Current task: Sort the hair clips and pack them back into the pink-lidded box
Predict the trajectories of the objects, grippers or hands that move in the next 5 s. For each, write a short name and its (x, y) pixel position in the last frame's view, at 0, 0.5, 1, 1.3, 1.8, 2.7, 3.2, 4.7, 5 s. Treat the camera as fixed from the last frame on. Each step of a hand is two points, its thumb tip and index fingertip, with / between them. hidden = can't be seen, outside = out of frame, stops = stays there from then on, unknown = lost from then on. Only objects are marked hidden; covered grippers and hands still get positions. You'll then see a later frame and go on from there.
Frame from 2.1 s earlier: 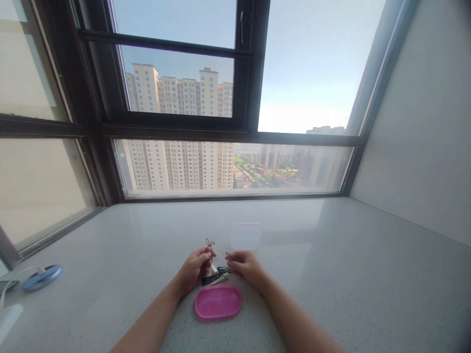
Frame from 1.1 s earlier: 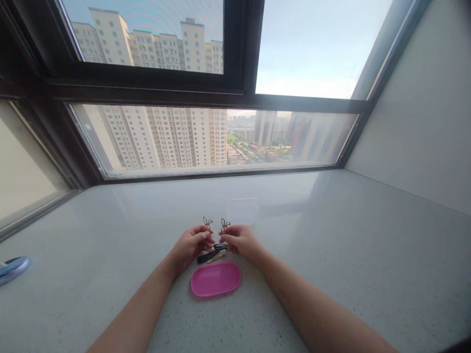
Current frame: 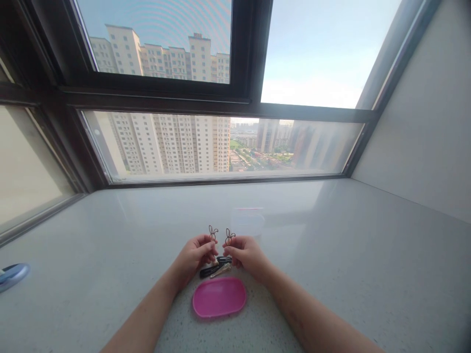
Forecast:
bunny-shaped wire hair clip: (229, 237) (231, 239) (233, 245) (230, 242) (231, 238) (222, 245) (228, 238) stops

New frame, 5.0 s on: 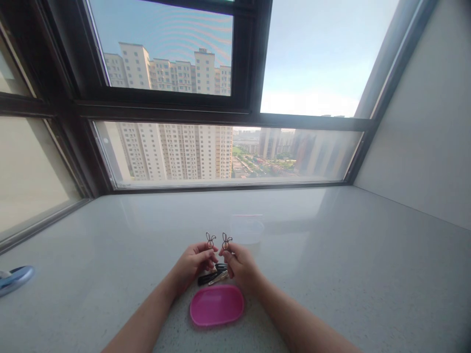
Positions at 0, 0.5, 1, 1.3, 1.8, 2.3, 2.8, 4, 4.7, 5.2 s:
left hand: (215, 252)/(217, 252) (213, 246)/(216, 246) (211, 245)/(214, 249) stops
right hand: (224, 252)/(221, 257) (225, 251)/(222, 257) (226, 251)/(223, 257) (226, 250)/(223, 257) (226, 249)/(224, 256) (231, 244)/(229, 252) (230, 246)/(228, 254) (228, 248)/(227, 256) (228, 247)/(224, 248) (227, 247)/(226, 247)

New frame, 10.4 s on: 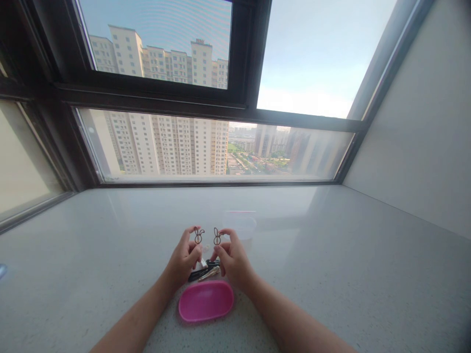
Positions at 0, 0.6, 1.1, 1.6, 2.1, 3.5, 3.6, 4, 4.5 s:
left hand: (202, 244)/(202, 230) (203, 245)/(201, 228) (202, 246)/(202, 234) (204, 248)/(205, 241) (205, 248)/(206, 245) stops
right hand: (217, 246)/(219, 236) (217, 246)/(221, 238) (214, 251)/(218, 243) (213, 251)/(215, 245) (212, 253)/(212, 250) (213, 251)/(214, 248) stops

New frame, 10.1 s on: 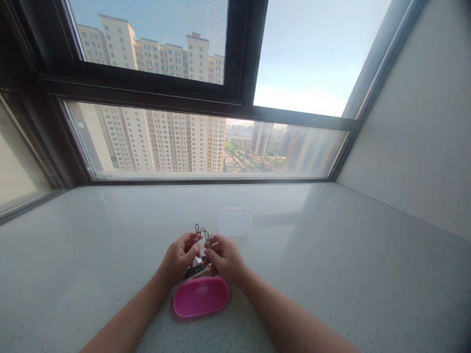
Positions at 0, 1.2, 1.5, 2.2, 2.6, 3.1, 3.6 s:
left hand: (201, 244)/(202, 239) (202, 244)/(203, 237) (202, 244)/(205, 236) (202, 246)/(205, 241) (202, 246)/(204, 243) (206, 249)/(210, 248) (210, 252)/(214, 247)
right hand: (205, 251)/(207, 249) (204, 251)/(205, 249) (204, 251)/(204, 249) (204, 250)/(205, 249) (206, 246)/(206, 249) (208, 243)/(208, 250) (209, 241)/(214, 253)

